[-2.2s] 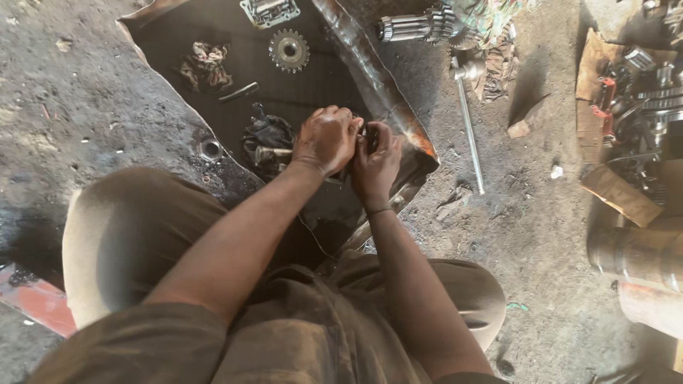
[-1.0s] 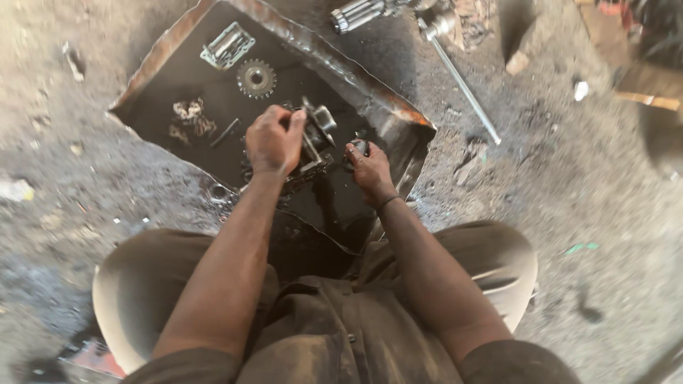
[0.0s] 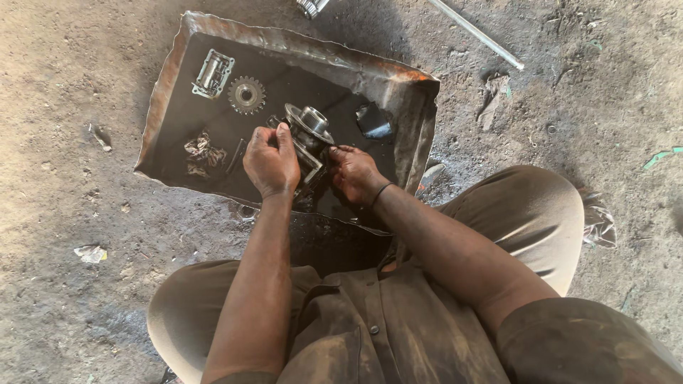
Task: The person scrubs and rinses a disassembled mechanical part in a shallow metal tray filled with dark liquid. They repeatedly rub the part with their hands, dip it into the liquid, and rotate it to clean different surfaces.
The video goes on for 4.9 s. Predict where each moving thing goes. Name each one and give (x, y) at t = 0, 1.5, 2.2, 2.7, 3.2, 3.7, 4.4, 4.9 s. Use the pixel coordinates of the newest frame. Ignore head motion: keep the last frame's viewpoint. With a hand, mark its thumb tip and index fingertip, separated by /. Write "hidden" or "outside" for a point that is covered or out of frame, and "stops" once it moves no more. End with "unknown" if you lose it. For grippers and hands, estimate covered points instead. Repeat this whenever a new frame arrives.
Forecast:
right hand: (331, 147)/(334, 147) (331, 147)/(316, 149) (326, 146)/(318, 149) (320, 134)/(327, 144) (311, 140)/(322, 141) (318, 129)/(335, 131) (326, 133)/(335, 134) (319, 122)/(329, 122)

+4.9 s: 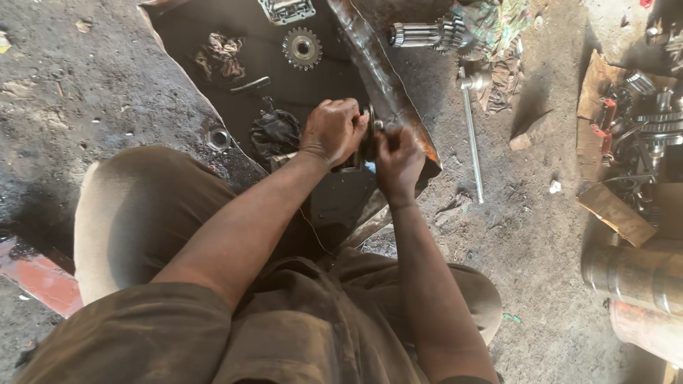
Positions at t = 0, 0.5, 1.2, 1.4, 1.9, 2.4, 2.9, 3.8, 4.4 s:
metal pump housing with round flange: (350, 149) (356, 139) (359, 139) (360, 138) (355, 135) (346, 130) (363, 137) (333, 166) (336, 160)
left hand: (366, 116)/(354, 120) (368, 108)/(353, 110) (366, 104)/(351, 109) (365, 103)/(350, 109) (357, 101)/(344, 109) (356, 107)/(328, 96) (375, 128)/(360, 109) (347, 226)/(358, 210) (340, 227)/(341, 220)
right hand: (380, 137)/(389, 144) (388, 156)/(395, 162) (381, 126)/(388, 124) (380, 152)/(388, 154) (363, 161)/(362, 159) (362, 145)/(357, 147) (371, 152)/(363, 155) (369, 233)/(370, 233) (378, 215)/(376, 207)

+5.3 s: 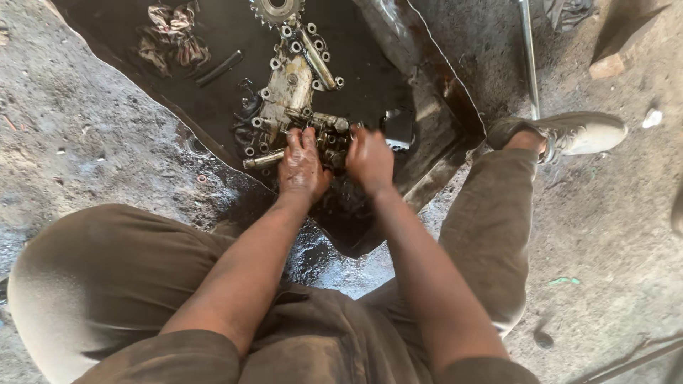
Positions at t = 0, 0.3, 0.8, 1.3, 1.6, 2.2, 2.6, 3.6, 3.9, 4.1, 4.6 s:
right hand: (354, 138)/(354, 127) (357, 135)/(357, 125) (357, 141)/(360, 125) (356, 132)/(355, 128) (356, 145)/(356, 135) (354, 132)/(354, 132) (356, 143)/(358, 142) (351, 141)/(351, 132) (351, 159)/(354, 150) (353, 141)/(357, 133) (356, 138)/(367, 125)

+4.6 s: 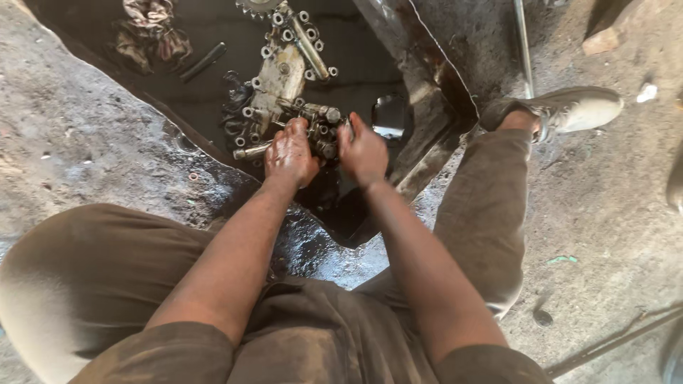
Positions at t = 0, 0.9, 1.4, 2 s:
right hand: (344, 125)/(355, 111) (344, 140)/(350, 120) (353, 127)/(357, 113) (350, 144)/(357, 121)

